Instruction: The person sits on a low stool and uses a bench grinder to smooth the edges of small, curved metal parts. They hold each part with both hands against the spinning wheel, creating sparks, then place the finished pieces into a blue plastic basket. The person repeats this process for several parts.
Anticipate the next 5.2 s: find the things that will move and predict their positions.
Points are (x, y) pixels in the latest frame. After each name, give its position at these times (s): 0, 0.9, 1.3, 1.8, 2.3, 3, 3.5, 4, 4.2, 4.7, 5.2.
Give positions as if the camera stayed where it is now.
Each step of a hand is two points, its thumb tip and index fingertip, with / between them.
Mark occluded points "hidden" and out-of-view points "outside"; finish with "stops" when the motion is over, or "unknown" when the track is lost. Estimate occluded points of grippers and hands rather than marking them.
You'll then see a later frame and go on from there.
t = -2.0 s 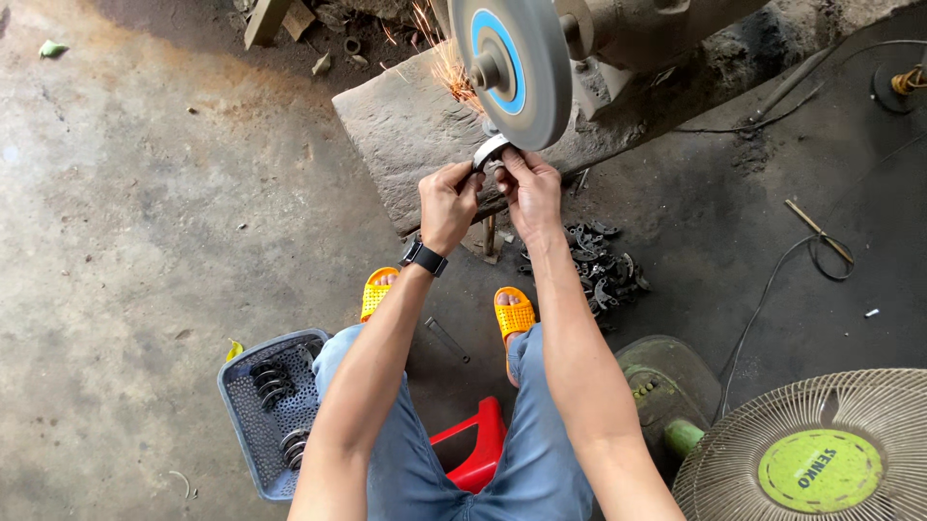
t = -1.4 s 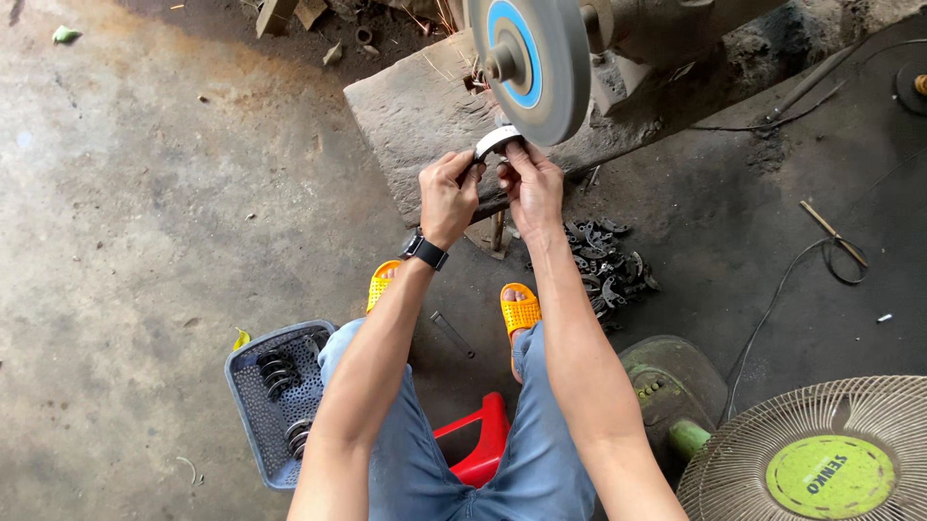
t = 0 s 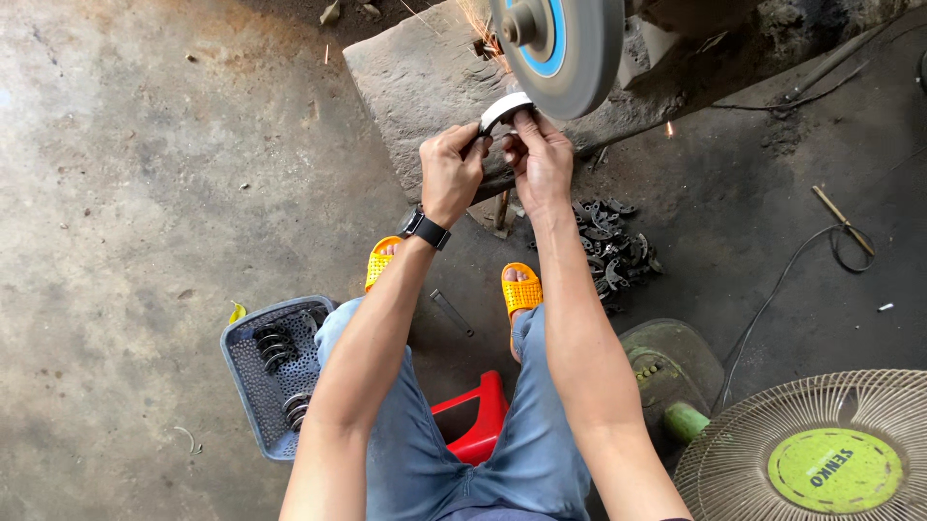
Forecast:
curved metal brake shoe: (504, 109) (509, 110) (499, 107) (544, 122) (543, 122) (543, 123) (513, 120) (538, 125) (533, 123) (516, 119) (512, 113)
left hand: (485, 138)/(489, 139) (489, 138)/(490, 138) (478, 128)/(480, 129) (530, 133)/(531, 137) (538, 125)/(543, 128) (533, 129)/(537, 129) (492, 148)/(499, 146) (531, 150)/(534, 152) (524, 149)/(528, 151) (502, 154)/(505, 148) (495, 138)/(497, 141)
right hand: (519, 112)/(516, 112) (523, 113)/(520, 111) (512, 110)/(511, 108) (566, 121)/(567, 121) (575, 113)/(571, 113) (571, 115)/(566, 117) (525, 122)/(523, 123) (559, 113)/(554, 114) (553, 117)/(549, 119) (529, 121)/(524, 121) (525, 116)/(522, 116)

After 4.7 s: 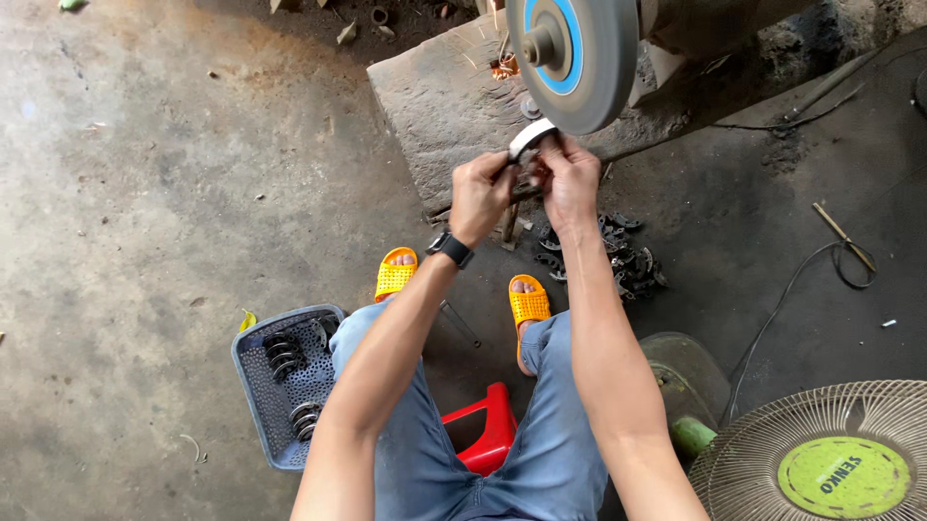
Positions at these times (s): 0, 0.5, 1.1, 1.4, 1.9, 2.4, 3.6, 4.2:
curved metal brake shoe: (530, 135) (527, 128) (511, 123) (521, 134) (529, 128) (525, 128) (549, 131) (539, 137)
left hand: (516, 166)/(520, 161) (511, 152)/(513, 155) (489, 150)/(495, 149) (496, 159)/(501, 156) (516, 149)/(521, 148) (506, 151)/(507, 148) (542, 140)/(544, 135) (515, 155)/(517, 145)
right hand: (542, 136)/(538, 137) (539, 131)/(536, 132) (521, 128)/(516, 127) (530, 138)/(528, 135) (548, 129)/(545, 129) (538, 131)/(535, 132) (575, 129)/(574, 129) (548, 144)/(548, 143)

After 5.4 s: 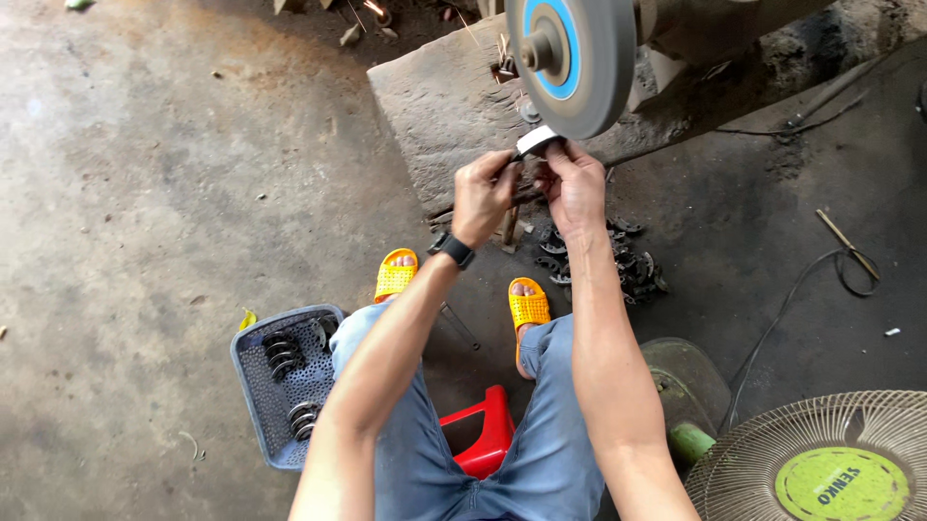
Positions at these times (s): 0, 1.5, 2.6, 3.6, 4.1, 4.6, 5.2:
curved metal brake shoe: (535, 139) (576, 147) (545, 150) (536, 161) (482, 292) (200, 371) (298, 403)
left hand: (515, 161)/(519, 155) (554, 149)/(559, 154) (520, 167)/(525, 159) (512, 187)/(514, 180) (483, 334)/(491, 320) (231, 395)/(234, 401) (311, 379)/(312, 386)
right hand: (547, 143)/(546, 145) (592, 151)/(579, 153) (555, 153)/(548, 155) (545, 158)/(542, 159) (488, 272)/(480, 280) (504, 276)/(498, 271) (530, 271)/(534, 270)

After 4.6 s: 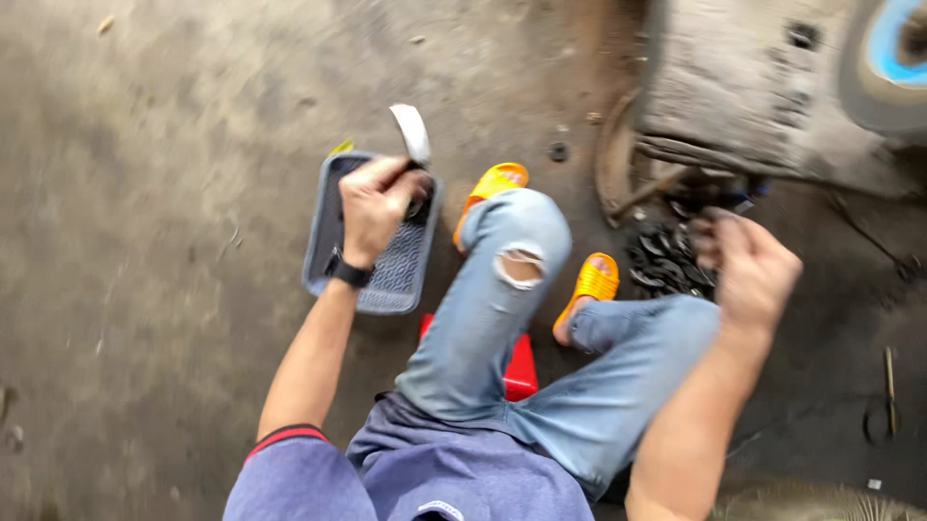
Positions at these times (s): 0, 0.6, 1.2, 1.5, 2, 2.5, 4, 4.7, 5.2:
curved metal brake shoe: (413, 135) (354, 244) hidden hidden hidden hidden hidden hidden hidden
curved metal brake shoe: hidden hidden hidden hidden hidden (643, 298) (830, 125) (833, 124) (827, 114)
left hand: (421, 176)/(424, 182) (377, 230)/(373, 237) (384, 228)/(383, 234) (441, 263)/(441, 264) (466, 248)/(464, 253) (462, 183)/(457, 194) (808, 129)/(796, 136) (821, 120)/(817, 124) (805, 121)/(794, 127)
right hand: (721, 218)/(712, 212) (711, 234)/(710, 236) (719, 236)/(715, 233) (755, 289)/(750, 287) (636, 327)/(640, 322) (636, 305)/(636, 308) (846, 140)/(836, 138) (864, 135)/(848, 130) (845, 131)/(837, 125)

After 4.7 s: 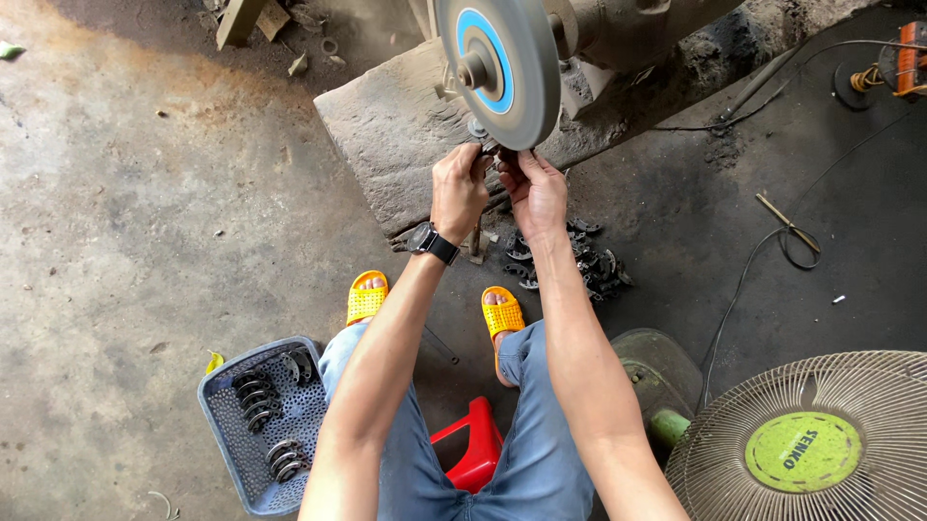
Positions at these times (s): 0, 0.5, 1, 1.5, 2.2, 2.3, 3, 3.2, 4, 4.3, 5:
curved metal brake shoe: (497, 151) (487, 148) (493, 151) (487, 152) (480, 152) (483, 151) (483, 154) (474, 153) (471, 149) (472, 155) (464, 158)
left hand: (486, 155)/(485, 159) (475, 164)/(471, 173) (485, 160)/(480, 166) (476, 167)/(468, 181) (468, 173)/(466, 189) (472, 170)/(470, 186) (469, 179)/(474, 187) (461, 180)/(460, 190) (456, 177)/(457, 189) (450, 182)/(452, 191) (445, 184)/(442, 189)
right hand: (522, 145)/(513, 145) (510, 148)/(505, 145) (518, 148)/(511, 146) (513, 150)/(509, 145) (502, 151)/(499, 149) (508, 150)/(503, 148) (504, 152)/(500, 149) (492, 149)/(487, 148) (490, 148)/(483, 148) (487, 158)/(480, 152) (481, 160)/(475, 157)

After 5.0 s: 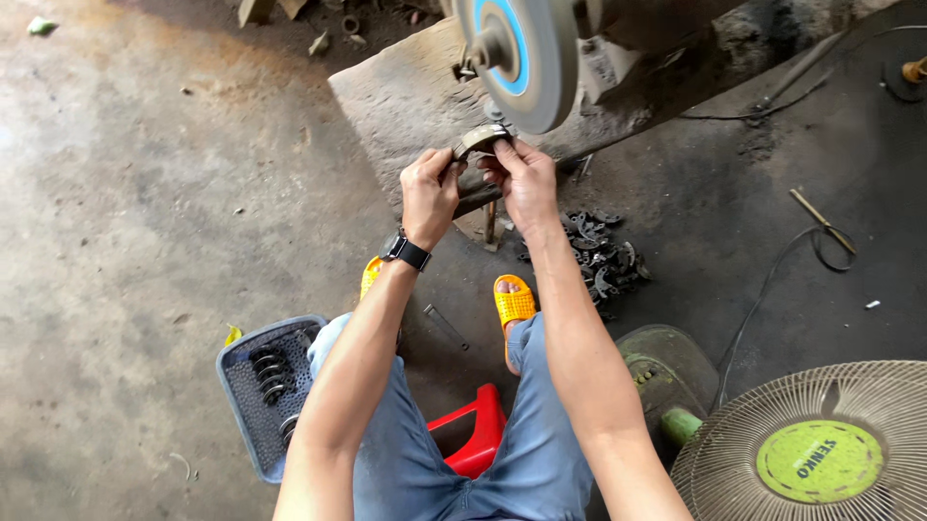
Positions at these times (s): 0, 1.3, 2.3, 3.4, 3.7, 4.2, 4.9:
curved metal brake shoe: (479, 137) (524, 136) (518, 138) (503, 138) (521, 135) (511, 134) (500, 130)
left hand: (458, 164)/(455, 169) (513, 133)/(516, 132) (506, 149)/(505, 143) (486, 151)/(487, 144) (504, 138)/(509, 134) (494, 138)/(500, 135) (484, 144)/(486, 137)
right hand: (497, 140)/(491, 138) (555, 132)/(543, 134) (543, 139)/(535, 139) (523, 145)/(515, 145) (544, 138)/(532, 140) (532, 141)/(522, 142) (523, 136)/(515, 133)

